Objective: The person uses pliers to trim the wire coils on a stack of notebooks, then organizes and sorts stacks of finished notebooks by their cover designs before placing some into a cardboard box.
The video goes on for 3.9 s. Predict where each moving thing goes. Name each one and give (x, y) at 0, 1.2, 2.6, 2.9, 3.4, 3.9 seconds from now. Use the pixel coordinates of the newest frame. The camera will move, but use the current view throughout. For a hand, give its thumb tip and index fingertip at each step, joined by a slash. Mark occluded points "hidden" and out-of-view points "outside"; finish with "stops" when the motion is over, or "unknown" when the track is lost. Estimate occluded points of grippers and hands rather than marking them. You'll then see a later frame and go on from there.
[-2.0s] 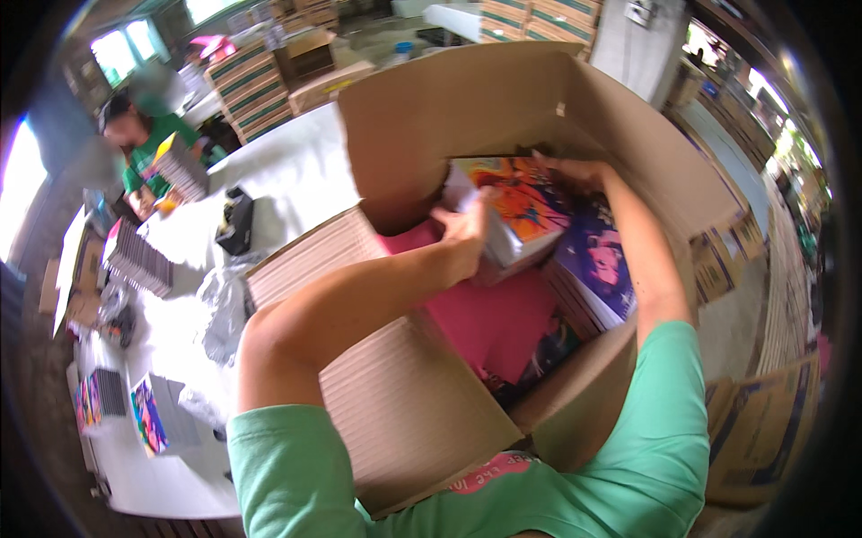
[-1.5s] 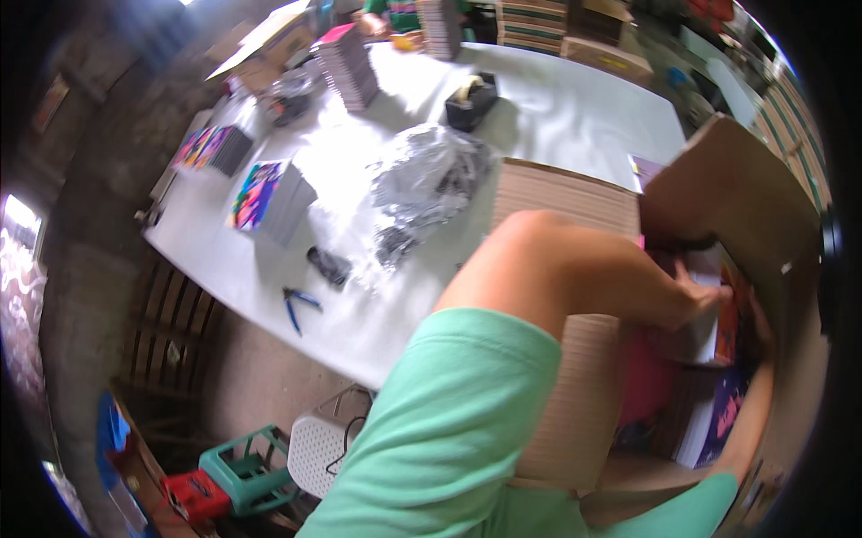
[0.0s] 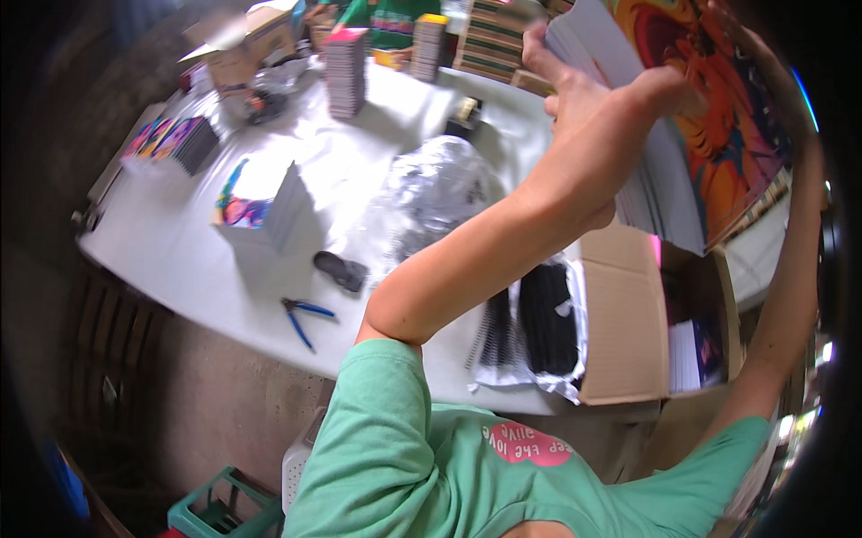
stack of orange-cover notebooks: (673, 114) (234, 167) (251, 157) stops
left hand: (676, 96)/(577, 50) (224, 188)/(217, 202) (721, 295)/(720, 297) (701, 275)/(701, 275) (695, 313)/(667, 319) (634, 302)/(638, 303)
right hand: (726, 18)/outside (236, 144)/(260, 150) (680, 475)/(711, 426) (713, 317)/(721, 296) (693, 420)/(700, 396) (693, 409)/(696, 398)

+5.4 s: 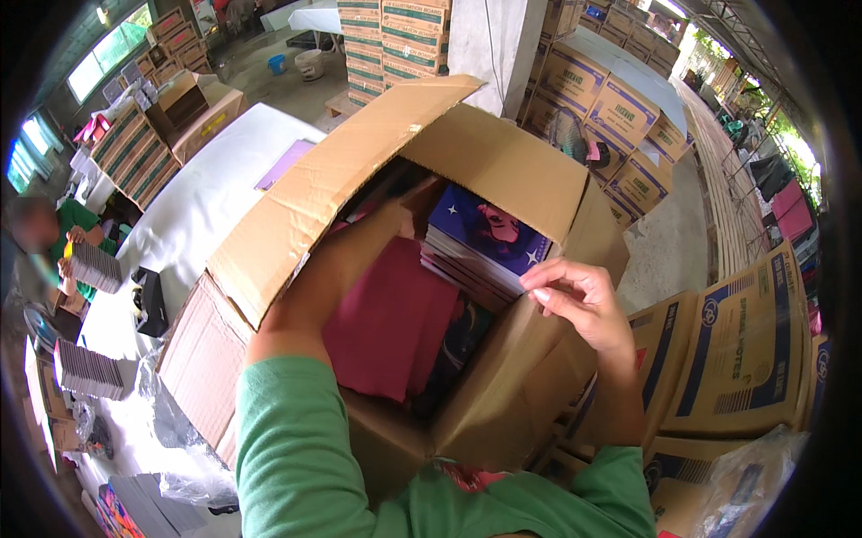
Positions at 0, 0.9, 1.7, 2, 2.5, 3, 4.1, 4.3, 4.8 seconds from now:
stack of purple-cover notebooks: (485, 239) (404, 248) (393, 248) hidden hidden hidden (117, 528) (120, 531) (113, 514)
left hand: (451, 201)/(454, 207) (372, 225)/(397, 243) (395, 213)/(355, 164) (117, 392)/(96, 172) unknown
right hand: (541, 293)/(529, 286) (470, 173)/(483, 211) (484, 178)/(474, 160) (293, 87)/outside unknown

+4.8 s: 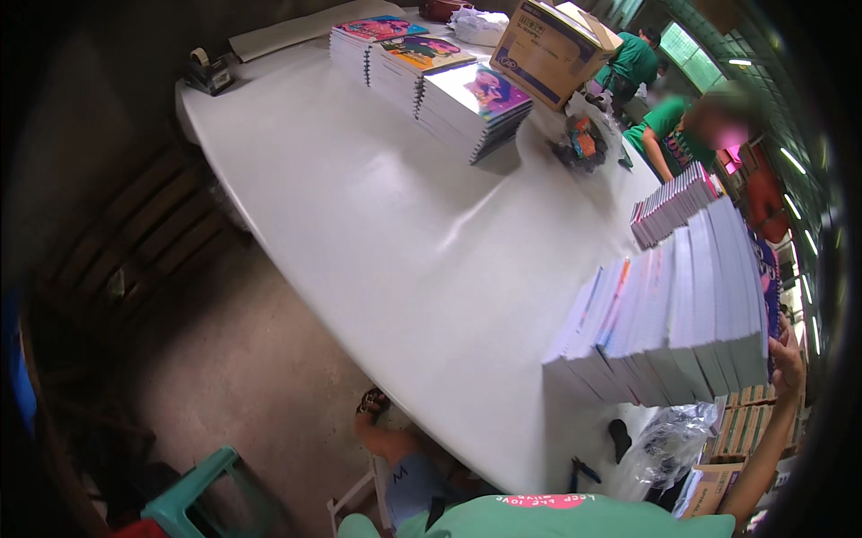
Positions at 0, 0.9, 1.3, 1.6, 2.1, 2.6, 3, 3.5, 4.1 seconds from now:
stack of purple-cover notebooks: (721, 303) (717, 326) stops
purple Glam Girl notebook: hidden (726, 420) (567, 490) (573, 481) (576, 476) (567, 488) (570, 491) (569, 487) (564, 485)
black spiral coil: hidden hidden hidden hidden hidden (701, 483) outside (601, 524) (611, 518)
left hand: (358, 398)/(339, 388) (371, 411)/(360, 402) (479, 490)/(465, 483) (566, 484)/(585, 470) (580, 487)/(585, 480) (577, 498)/(589, 490) (581, 501)/(595, 491) (583, 504)/(604, 494) (589, 509)/(591, 501)
right hand: (771, 340)/(773, 307) (735, 483)/(767, 450) (589, 497)/(587, 482) (594, 502)/(601, 490) (654, 474)/(664, 468) (694, 484)/(712, 475) outside/(616, 508) (589, 530)/(624, 497) (610, 523)/(615, 510)

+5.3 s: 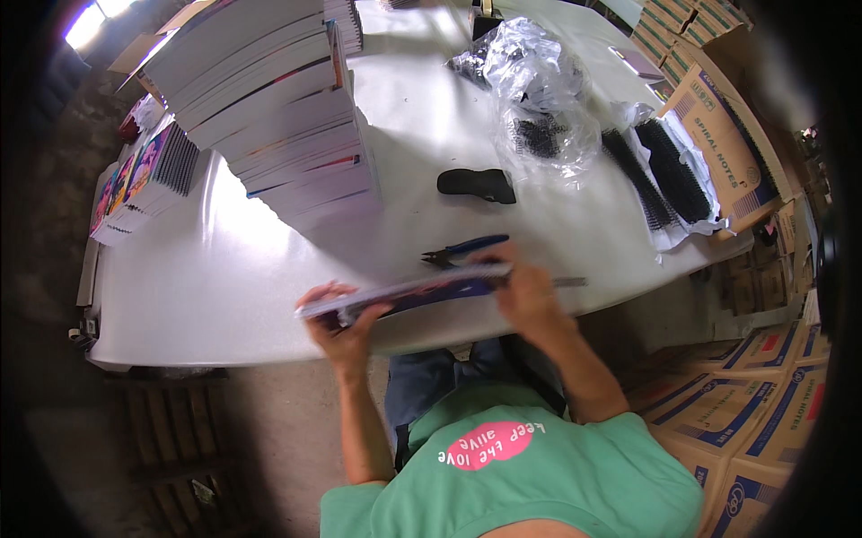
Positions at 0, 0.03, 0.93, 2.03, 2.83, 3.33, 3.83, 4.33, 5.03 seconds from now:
purple Glam Girl notebook: (407, 292) (421, 281) (416, 299) (414, 298) (410, 304) (419, 302) (404, 300) (422, 280) (435, 296)
black spiral coil: (555, 282) (566, 276) (570, 294) (538, 288) (541, 306) (511, 305) (508, 312) (479, 264) (456, 288)
black rubber pad: (475, 184) (475, 184) (475, 184) (475, 184) (515, 278) (581, 296) (466, 304) (424, 216) (413, 243)
left hand: (381, 302)/(332, 290) (391, 292)/(342, 280) (477, 299)/(461, 275) (491, 296)/(464, 289) (492, 304)/(449, 311) (498, 307)/(448, 255) (440, 301)/(365, 288) (435, 278)/(332, 249) (422, 292)/(339, 270)
right hand: (497, 284)/(482, 260) (506, 275)/(493, 251) (501, 307)/(502, 262) (540, 300)/(523, 273) (543, 291)/(519, 280) (514, 273)/(488, 266) (470, 268)/(445, 263) (449, 238)/(421, 232) (415, 249)/(379, 244)

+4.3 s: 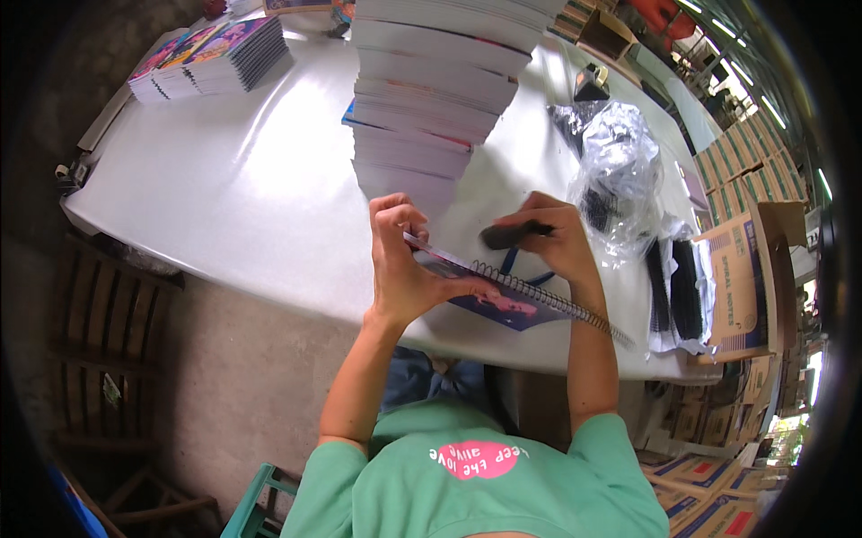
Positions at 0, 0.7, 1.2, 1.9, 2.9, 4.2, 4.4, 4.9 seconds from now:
purple Glam Girl notebook: (488, 289) (485, 308) (453, 280) (402, 233) (431, 241) (260, 229) (251, 217) (231, 222)
black spiral coil: (545, 297) (507, 310) (473, 248) (414, 208) (455, 212) (221, 221) (214, 208) (208, 207)
black rubber pad: (515, 234) (499, 251) (521, 215) stops
blue-handled pliers: (515, 270) (515, 270) (522, 284) (531, 302) (498, 353) (551, 309) stops
left hand: (493, 292)/(418, 219) (474, 299)/(401, 241) (404, 258)/(394, 248) (370, 264)/(336, 255) (428, 270)/(408, 268) (295, 247)/(247, 220) (291, 245)/(251, 212) outside
right hand: (518, 263)/(502, 246) (486, 258)/(463, 237) (535, 256)/(536, 217) (518, 328)/(536, 292) (492, 373)/(510, 322) (629, 116)/(627, 92) outside outside

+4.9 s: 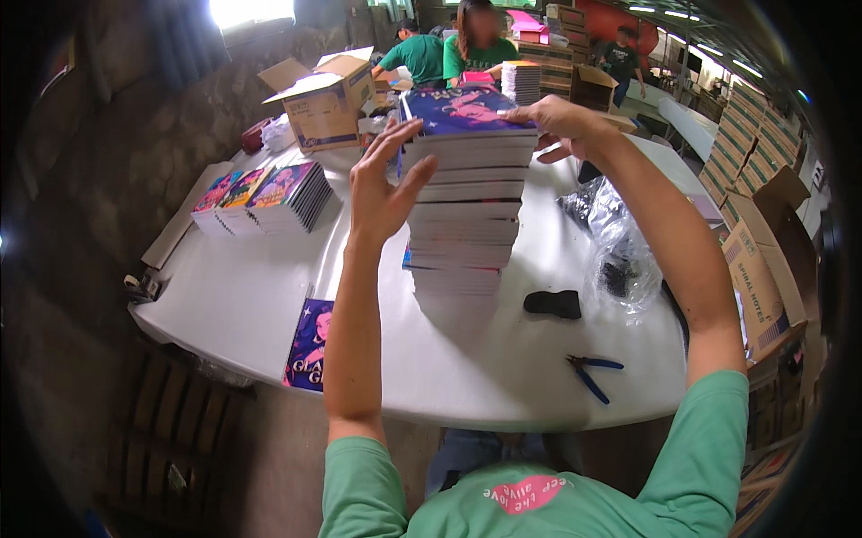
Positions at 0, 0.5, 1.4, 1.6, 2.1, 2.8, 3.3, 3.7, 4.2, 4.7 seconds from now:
purple Glam Girl notebook: (465, 110) (485, 104) (523, 365) (506, 369) (500, 374) (492, 369) (494, 367) (497, 367) (498, 372) (499, 380)
black spiral coil: hidden hidden hidden hidden (697, 269) (601, 368) (597, 368) (591, 367) (596, 370) (593, 384)
left hand: (436, 166)/(415, 119) (452, 185)/(448, 134) (540, 367)/(522, 360) (533, 373)/(511, 370) (541, 388)/(525, 365) (547, 379)/(524, 360) (567, 373)/(528, 369) (567, 375)/(533, 367) (562, 379)/(527, 361) (551, 386)/(519, 378)
right hand: (500, 115)/(511, 129) (527, 115)/(530, 113) (573, 384)/(563, 353) (663, 304)/(663, 294) (705, 290)/(702, 262) (587, 381)/(585, 349) (587, 364)/(581, 352) (585, 369)/(584, 362) (588, 375)/(580, 353) (573, 315)/(559, 297)

